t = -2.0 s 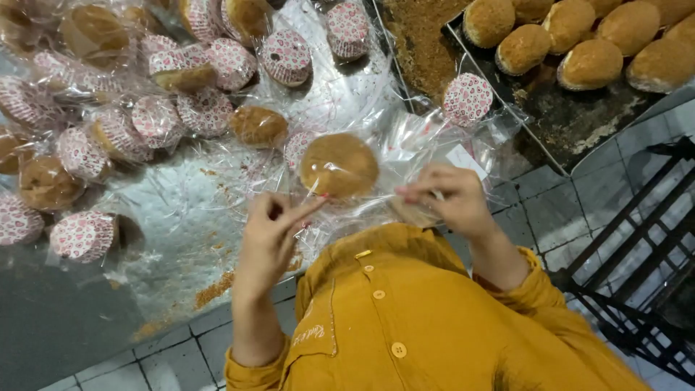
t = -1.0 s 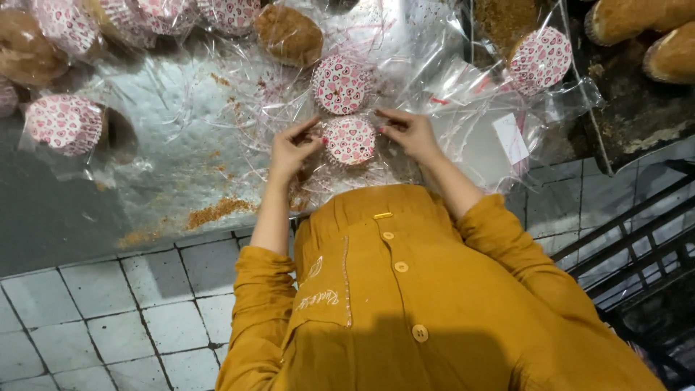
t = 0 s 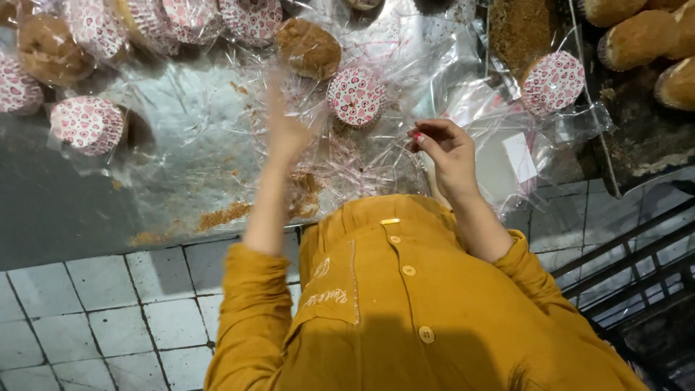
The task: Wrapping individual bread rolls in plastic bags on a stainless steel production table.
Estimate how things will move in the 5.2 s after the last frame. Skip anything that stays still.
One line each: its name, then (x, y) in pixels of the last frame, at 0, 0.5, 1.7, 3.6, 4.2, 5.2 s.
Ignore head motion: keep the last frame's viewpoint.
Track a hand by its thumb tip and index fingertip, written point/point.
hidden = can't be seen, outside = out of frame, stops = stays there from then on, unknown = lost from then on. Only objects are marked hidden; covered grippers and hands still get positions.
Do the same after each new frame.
bagged bread roll in pink patterned liner: (356, 96) (371, 122) (378, 130) (418, 164) (406, 106) (367, 141)
left hand: (330, 111)/(269, 64) (399, 122)/(362, 93) (363, 134)/(367, 120) (233, 121)/(198, 95) (353, 150)/(369, 145) (347, 148)/(334, 119)
right hand: (418, 136)/(421, 123) (385, 171)/(418, 111) (402, 148)/(458, 96) (425, 181)/(497, 93) (443, 153)/(450, 147) (388, 132)/(387, 115)

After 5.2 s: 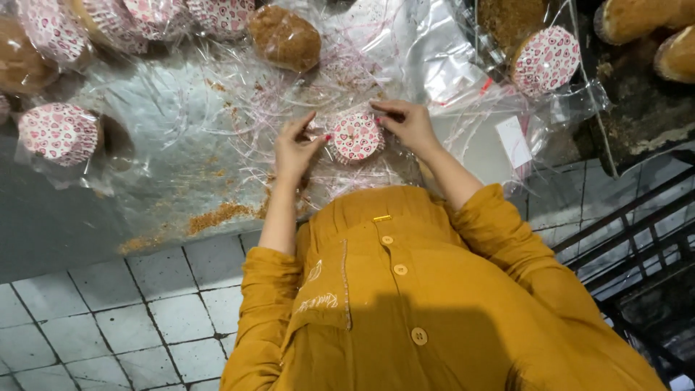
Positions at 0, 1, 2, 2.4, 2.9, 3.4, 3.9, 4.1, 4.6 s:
bagged bread roll in pink patterned liner: (285, 38) (276, 45) (378, 187) (387, 227) (409, 216) (405, 179) (369, 116) (363, 93) (357, 132)
left hand: (333, 142)/(318, 113) (238, 119)/(275, 123) (226, 131)/(223, 127) (385, 156)/(383, 143) (221, 114)/(206, 98) (346, 137)/(358, 125) (296, 114)/(327, 114) (340, 155)/(329, 129) (333, 139)/(319, 102)
right hand: (376, 123)/(373, 106) (286, 80)/(285, 25) (394, 191)/(417, 93) (396, 228)/(414, 125) (399, 221)/(454, 107) (428, 169)/(458, 105) (445, 113)/(423, 92) (414, 141)/(411, 117) (378, 123)/(378, 107)

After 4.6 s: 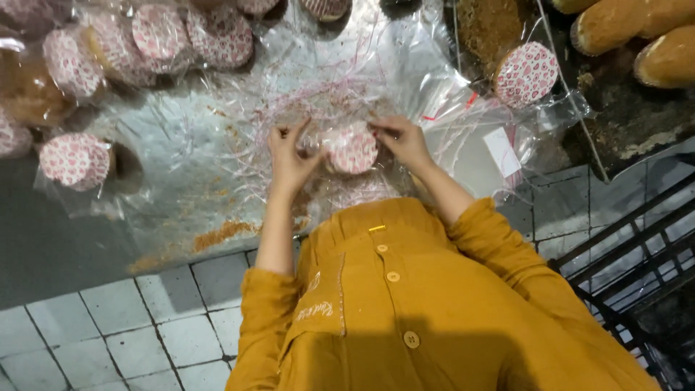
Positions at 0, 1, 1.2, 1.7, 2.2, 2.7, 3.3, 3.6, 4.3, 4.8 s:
bagged bread roll in dark-spotted pink liner: (325, 7) (315, 13) (325, 80) (356, 209) (377, 184) (352, 118) (383, 105) (358, 141) (350, 158) (351, 176)
left hand: (330, 157)/(315, 122) (261, 138)/(259, 119) (291, 100)/(288, 85) (334, 111)/(327, 110) (283, 164)/(280, 141) (292, 165)/(309, 157) (353, 161)/(316, 113) (317, 134)/(329, 133) (327, 161)/(313, 135) (334, 193)/(346, 147)
right hand: (373, 139)/(372, 125) (311, 29)/outside (326, 105)/(337, 24) (354, 230)/(368, 121) (384, 196)/(434, 90) (411, 159)/(412, 152) (428, 115)/(414, 114) (423, 112)/(409, 109) (376, 144)/(377, 123) (363, 160)/(357, 155)

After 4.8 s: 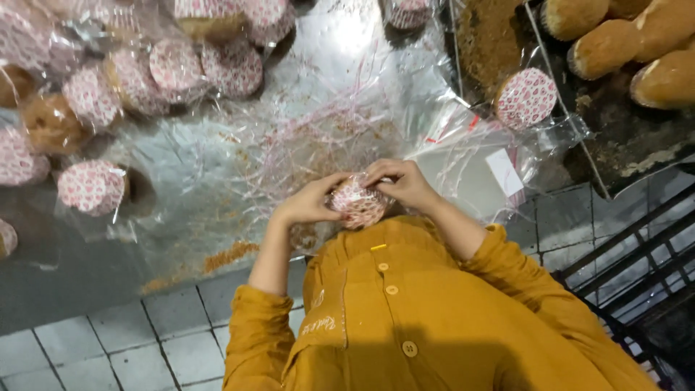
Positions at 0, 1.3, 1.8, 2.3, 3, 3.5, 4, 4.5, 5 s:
bagged bread roll in pink patterned liner: (408, 11) (381, 199) (387, 246) (397, 199) (362, 165) (358, 173) (107, 100) hidden hidden
bagged bread roll in pink patterned liner: (268, 18) (268, 18) (268, 18) (268, 18) (268, 18) (268, 18) (268, 18) (288, 77) (373, 215)
left hand: (342, 216)/(354, 171) (363, 225)/(319, 167) (407, 198)/(407, 192) (181, 192)/(160, 156) (320, 174)/(335, 171) (345, 190)/(331, 147) (156, 146)/(165, 108) (318, 160)/(254, 123) (358, 222)/(331, 165)
right hand: (370, 183)/(365, 179) (396, 226)/(411, 127) (387, 285)/(408, 180) (418, 217)/(457, 136) (414, 166)/(399, 160) (378, 169)/(376, 150) (320, 91)/(332, 63) (278, 80)/(286, 88) (387, 234)/(390, 128)

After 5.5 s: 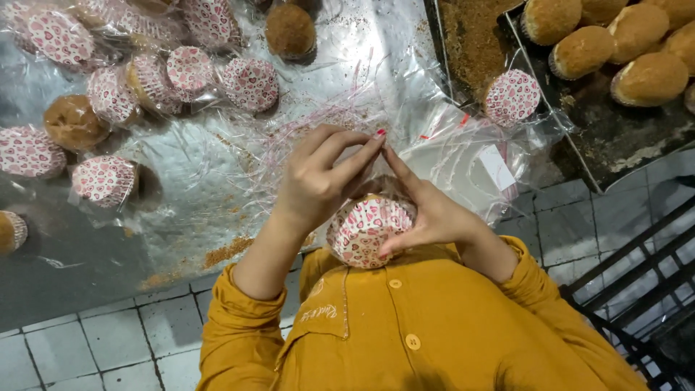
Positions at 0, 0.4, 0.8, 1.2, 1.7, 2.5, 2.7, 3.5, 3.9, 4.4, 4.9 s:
bagged bread roll in pink patterned liner: (370, 229) (381, 196) (380, 173) (356, 139) (349, 150) (122, 62) hidden hidden hidden hidden hidden
bagged bread roll in pink patterned liner: (250, 83) (250, 83) (250, 83) (250, 83) (250, 83) (250, 83) (247, 89) (302, 180) (300, 258) (299, 307) (296, 318)
left hand: (376, 148)/(379, 146) (24, 163)/(17, 130) (342, 136)/(346, 124) (312, 163)/(330, 166) (324, 155)/(317, 143) (152, 121)/(125, 98) (210, 135)/(176, 124) (312, 201)/(286, 166) (306, 274)/(276, 210) (314, 263)/(315, 258) (313, 253)/(308, 244)
right hand: (380, 258)/(381, 140) (386, 207)/(416, 105) (398, 167)/(416, 101) (419, 146)/(400, 146) (377, 152)/(375, 128) (289, 100)/(292, 69) (254, 108)/(253, 53) (357, 173)/(401, 136) (331, 281)/(314, 207) (334, 313)/(331, 238) (321, 322)/(325, 238)

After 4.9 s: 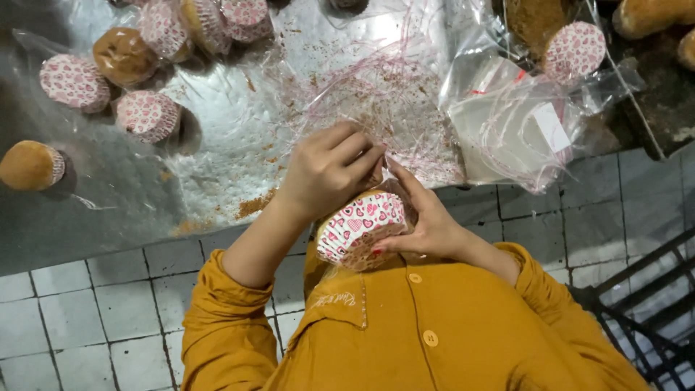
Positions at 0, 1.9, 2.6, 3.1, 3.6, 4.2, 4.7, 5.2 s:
bagged bread roll in pink patterned liner: (362, 227) (485, 81) (387, 83) (356, 77) (355, 116) (350, 120) (353, 126) (351, 126)
left hand: (384, 159)/(376, 153) (317, 39)/(284, 21) (317, 59)/(336, 72) (329, 102)/(323, 97) (330, 124)/(316, 103) (329, 136)/(312, 110) stops
right hand: (376, 250)/(387, 160) (497, 107)/(542, 20) (450, 58)/(432, 61) (398, 108)/(396, 95) (386, 119)/(386, 106) (392, 109)/(383, 103) (388, 125)/(385, 111) (387, 123)/(386, 109)

